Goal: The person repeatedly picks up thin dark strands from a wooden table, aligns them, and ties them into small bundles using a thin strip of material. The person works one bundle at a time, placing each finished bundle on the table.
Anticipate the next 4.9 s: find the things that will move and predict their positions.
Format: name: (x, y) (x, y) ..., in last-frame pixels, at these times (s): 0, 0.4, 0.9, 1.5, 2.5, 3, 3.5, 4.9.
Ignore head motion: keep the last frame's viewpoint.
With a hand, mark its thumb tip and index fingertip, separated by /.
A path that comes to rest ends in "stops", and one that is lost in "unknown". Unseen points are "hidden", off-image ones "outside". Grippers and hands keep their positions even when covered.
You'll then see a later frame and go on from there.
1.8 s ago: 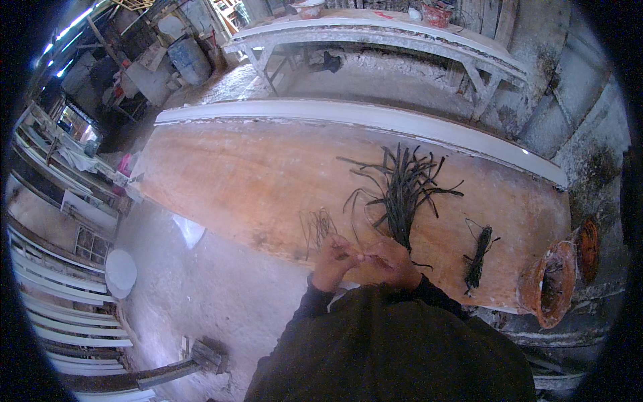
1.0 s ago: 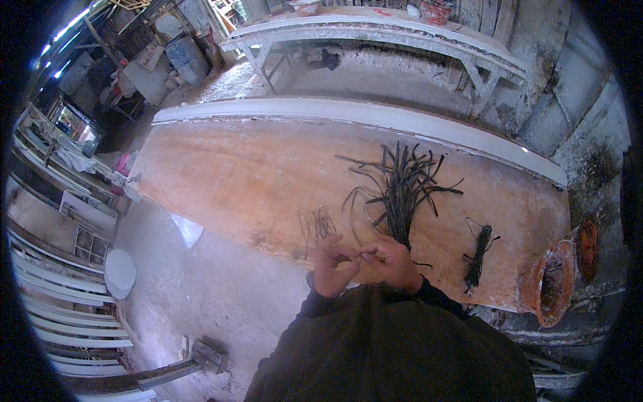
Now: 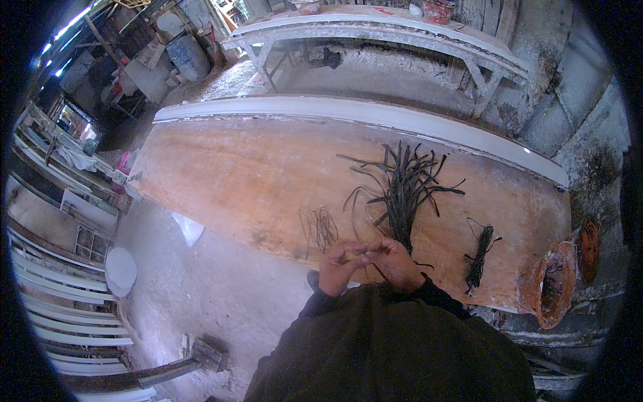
thin dark strand: (368, 257) (353, 254) (371, 260) (366, 251) (354, 256) (372, 264) (349, 259) (362, 248)
left hand: (363, 260)/(362, 252) (340, 245)/(341, 245) (365, 262)/(360, 239) (348, 259)/(346, 256) (332, 242)/(331, 242) (357, 279)/(353, 277) (326, 241)/(324, 242) (349, 262)/(348, 261)
right hand: (366, 256)/(363, 253) (362, 262)/(365, 255) (361, 253)/(362, 251) (402, 230)/(392, 225) (381, 268)/(379, 267) (384, 244)/(386, 242) (381, 275)/(375, 272) (379, 257)/(382, 253)

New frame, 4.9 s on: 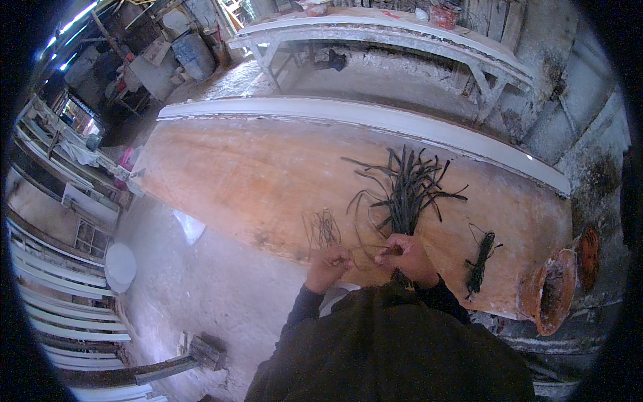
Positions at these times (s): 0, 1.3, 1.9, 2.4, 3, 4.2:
thin dark strand: (365, 251) (387, 261) (348, 263) (383, 263) (351, 261) (364, 252)
left hand: (352, 265)/(350, 264) (373, 290)/(374, 287) (332, 244)/(330, 246) (370, 290)/(371, 287) (333, 245)/(329, 247) (350, 252)/(348, 250)
right hand: (381, 261)/(384, 257) (395, 235)/(396, 230) (374, 287)/(373, 287) (389, 238)/(393, 236) (380, 284)/(378, 279) (385, 264)/(385, 263)

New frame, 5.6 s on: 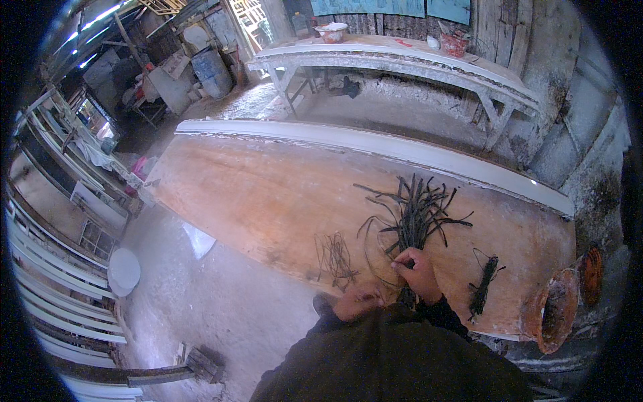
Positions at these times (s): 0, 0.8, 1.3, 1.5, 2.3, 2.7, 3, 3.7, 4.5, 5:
thin dark strand: (387, 281) (354, 287) (344, 268) (339, 266) (329, 256) hidden hidden hidden hidden hidden
thin dark strand: (365, 248) (365, 248) (365, 248) (365, 248) (363, 256) (365, 255) (384, 272) (388, 248) (376, 240) (374, 242)
left hand: (385, 299)/(384, 296) (335, 267)/(331, 265) (334, 252)/(331, 251) (331, 254)/(328, 252) (317, 246)/(317, 236) (374, 282)/(382, 269) (369, 276)/(376, 269) (320, 260)/(320, 255) (375, 275)/(377, 268) (377, 276)/(378, 269)
right hand: (395, 266)/(399, 264) (374, 295)/(370, 298) (371, 293)/(376, 296) (369, 292)/(375, 293) (402, 290)/(404, 284) (400, 288)/(403, 283) (400, 278)/(401, 279) (466, 252)/(462, 243) (377, 268)/(379, 266) (378, 268)/(381, 265)

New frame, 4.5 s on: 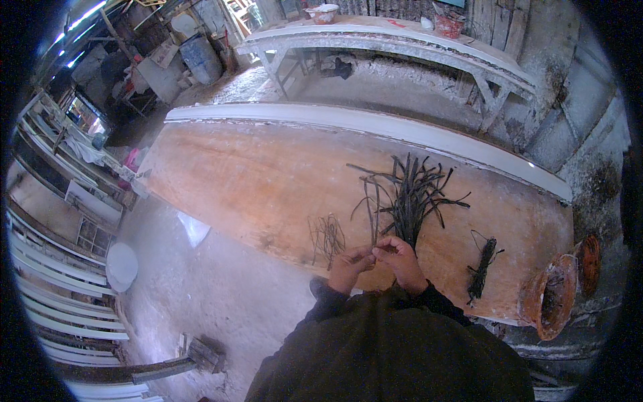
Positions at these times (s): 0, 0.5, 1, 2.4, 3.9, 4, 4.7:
thin dark strand: (374, 221) (372, 223) (358, 232) (373, 253) (372, 259) stops
left hand: (373, 258)/(375, 250) (375, 259)/(376, 251) (360, 252)/(363, 253) (370, 262)/(364, 255) (367, 265)/(356, 242) (368, 264)/(357, 241) (365, 259)/(365, 255)
right hand: (375, 251)/(377, 248) (376, 250)/(380, 247) (371, 267)/(367, 261) (378, 257)/(378, 256) (373, 261)/(374, 255) (373, 260)/(374, 256) (374, 261)/(368, 254)

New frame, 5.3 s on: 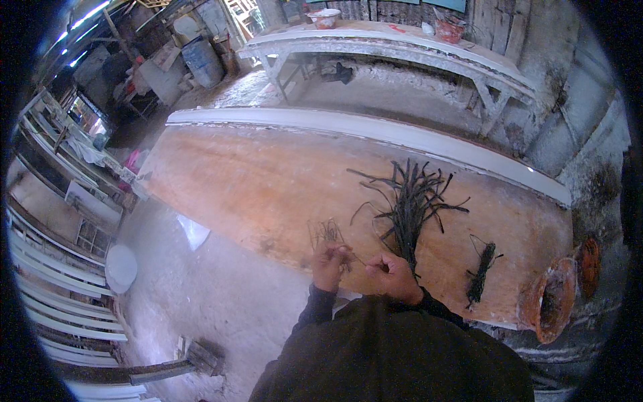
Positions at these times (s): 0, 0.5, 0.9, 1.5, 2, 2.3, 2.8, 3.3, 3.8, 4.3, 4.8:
thin dark strand: (359, 260) (381, 263) (371, 257) (385, 278) (366, 261) (357, 262) (391, 273) (364, 256) (368, 267) (384, 266) (353, 272)
left hand: (343, 250)/(342, 250) (374, 275)/(372, 253) (349, 260)/(347, 252) (372, 282)/(372, 266) (342, 259)/(340, 256) (336, 252)/(335, 249) (377, 289)/(377, 267) (335, 255)/(334, 252) (350, 260)/(349, 258) (364, 286)/(363, 282) (330, 254)/(329, 254)
right hand: (369, 269)/(370, 267) (381, 255)/(382, 251) (399, 248)/(396, 243) (388, 257)/(392, 251) (392, 264)/(392, 259) (389, 276)/(383, 276) (399, 252)/(399, 250) (393, 261)/(393, 259) (389, 282)/(395, 275) (403, 242)/(406, 239) (383, 293)/(378, 289)

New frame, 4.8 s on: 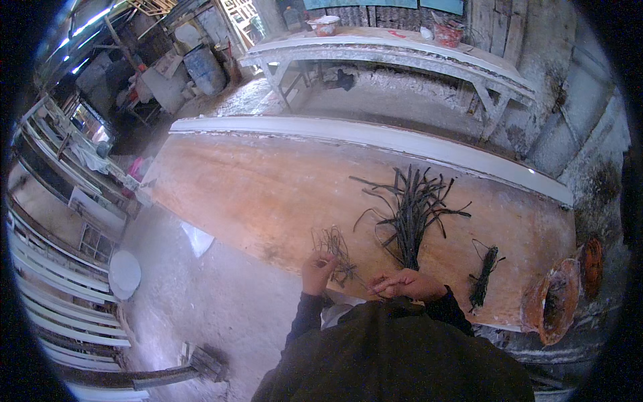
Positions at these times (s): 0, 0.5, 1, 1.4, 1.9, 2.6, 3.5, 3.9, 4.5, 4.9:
thin dark strand: (357, 278) (387, 275) (372, 262) (370, 273) (385, 270) (373, 275) (366, 265) (372, 275) (380, 266) (359, 277)
left hand: (334, 261)/(333, 261) (380, 291)/(379, 289) (348, 267)/(343, 266) (349, 266)/(348, 265) (369, 291)/(367, 289) (358, 270)/(354, 269) (337, 260)/(335, 262) (354, 270)/(353, 269) (362, 282)/(359, 283) (342, 262)/(340, 261)
right hand: (385, 298)/(381, 294) (393, 265)/(399, 264) (400, 262)/(400, 259) (389, 283)/(393, 280) (402, 252)/(405, 248) (396, 291)/(397, 288) (390, 276)/(389, 273) (391, 288)/(394, 283) (405, 254)/(405, 250) (386, 292)/(383, 294)

